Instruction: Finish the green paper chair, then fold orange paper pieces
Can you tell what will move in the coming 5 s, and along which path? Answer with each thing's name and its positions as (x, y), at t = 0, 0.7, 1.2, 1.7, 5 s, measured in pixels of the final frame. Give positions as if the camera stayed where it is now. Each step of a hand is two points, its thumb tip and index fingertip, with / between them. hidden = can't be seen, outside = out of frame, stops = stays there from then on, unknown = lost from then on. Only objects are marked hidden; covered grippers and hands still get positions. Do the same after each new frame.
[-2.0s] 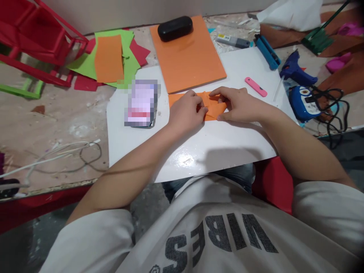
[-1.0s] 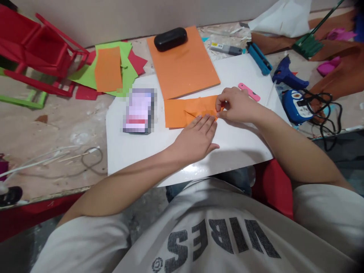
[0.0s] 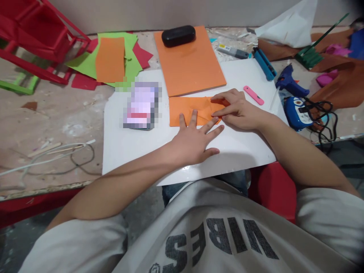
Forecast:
folded orange paper strip: (197, 108) (198, 108) (205, 105) (204, 118) (204, 115)
left hand: (217, 149)/(223, 126) (217, 146)/(220, 123) (206, 118)/(202, 82) (206, 115)/(204, 109) unknown
right hand: (220, 119)/(210, 119) (213, 106)/(213, 106) (217, 115)/(218, 115) (216, 123)/(223, 76) (209, 109)/(219, 104)

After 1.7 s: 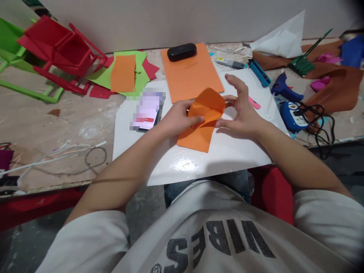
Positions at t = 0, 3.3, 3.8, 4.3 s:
right hand: (214, 126)/(219, 84) (208, 114)/(218, 109) stops

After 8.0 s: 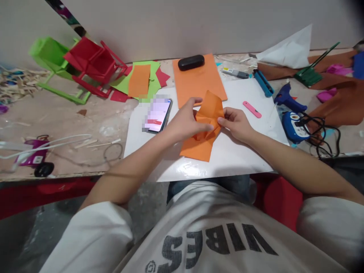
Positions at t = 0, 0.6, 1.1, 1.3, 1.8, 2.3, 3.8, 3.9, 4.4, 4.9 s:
folded orange paper strip: (206, 125) (206, 133) (207, 134) (208, 130) (202, 122) (203, 118) stops
left hand: (212, 128)/(203, 104) (215, 130)/(212, 121) (215, 131)/(210, 119) (215, 128)/(209, 116) (211, 117)/(199, 104) (204, 112)/(199, 110) (213, 135)/(205, 139) (213, 136)/(205, 138) (216, 134)/(213, 134) (213, 133)/(211, 132)
right hand: (215, 120)/(218, 120) (216, 115)/(219, 125) (212, 106)/(216, 113) (213, 83)/(218, 95) (206, 114)/(213, 115) (210, 109)/(217, 108) (227, 133)/(228, 126) (226, 133)/(228, 129) (226, 134)/(228, 131) (227, 128)/(227, 129)

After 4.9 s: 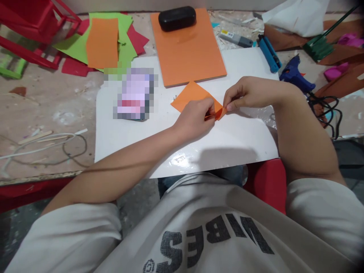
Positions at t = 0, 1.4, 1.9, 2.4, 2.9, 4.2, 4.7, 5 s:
folded orange paper strip: (199, 97) (200, 100) (199, 103) (199, 102) (201, 100) (204, 103) (201, 100) (206, 101)
left hand: (209, 118)/(207, 117) (202, 123)/(204, 130) (209, 137)/(210, 121) (214, 143)/(212, 120) (208, 136)/(203, 132) (200, 113)/(196, 118) (220, 111)/(211, 87) (210, 92)/(203, 92)
right hand: (225, 112)/(226, 113) (223, 113)/(225, 112) (220, 115)/(225, 112) (219, 116)/(224, 112) (218, 115)/(224, 112) (214, 115)/(212, 104) (211, 93)/(212, 94) (210, 88)/(213, 95)

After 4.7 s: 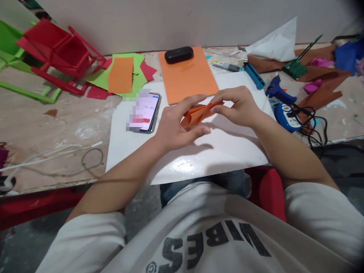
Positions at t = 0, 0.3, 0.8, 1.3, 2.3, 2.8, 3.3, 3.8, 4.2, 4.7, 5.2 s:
folded orange paper strip: (198, 114) (202, 114) (203, 120) (210, 123) (207, 115) (205, 114) (203, 117) (207, 123) (206, 128) (207, 122) (205, 131)
left hand: (213, 122)/(206, 104) (204, 108)/(200, 108) (203, 110)/(200, 122) (206, 116)/(204, 127) (213, 120)/(196, 126) (207, 119)/(199, 118) (207, 115)/(199, 114) (213, 119)/(203, 115) (210, 124)/(203, 121) (210, 123)/(203, 123) (215, 120)/(204, 114)
right hand: (207, 108)/(208, 109) (204, 104)/(208, 110) (212, 102)/(209, 112) (219, 101)/(212, 112) (221, 88)/(213, 96) (218, 87)/(218, 98) (208, 100)/(208, 102) (222, 70)/(222, 92) (207, 103)/(215, 105) (209, 91)/(217, 97) (203, 107)/(209, 109)

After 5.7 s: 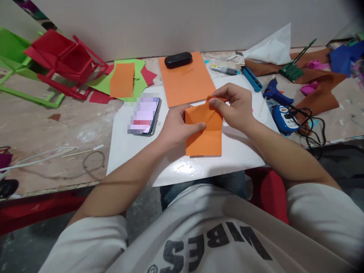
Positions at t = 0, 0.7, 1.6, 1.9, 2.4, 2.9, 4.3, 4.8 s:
folded orange paper strip: (205, 128) (205, 125) (225, 128) (223, 97) (199, 88) (199, 86) (202, 106) (218, 130)
left hand: (209, 126)/(201, 116) (208, 121)/(199, 111) (204, 118)/(200, 100) (198, 107)/(191, 112) (193, 98)/(185, 111) (197, 99)/(187, 94) unknown
right hand: (202, 100)/(210, 98) (205, 92)/(215, 103) (203, 105)/(208, 96) (202, 101)/(197, 104) (190, 116)/(194, 121) (191, 117)/(195, 121) (209, 109)/(220, 109) (224, 132)/(230, 131)

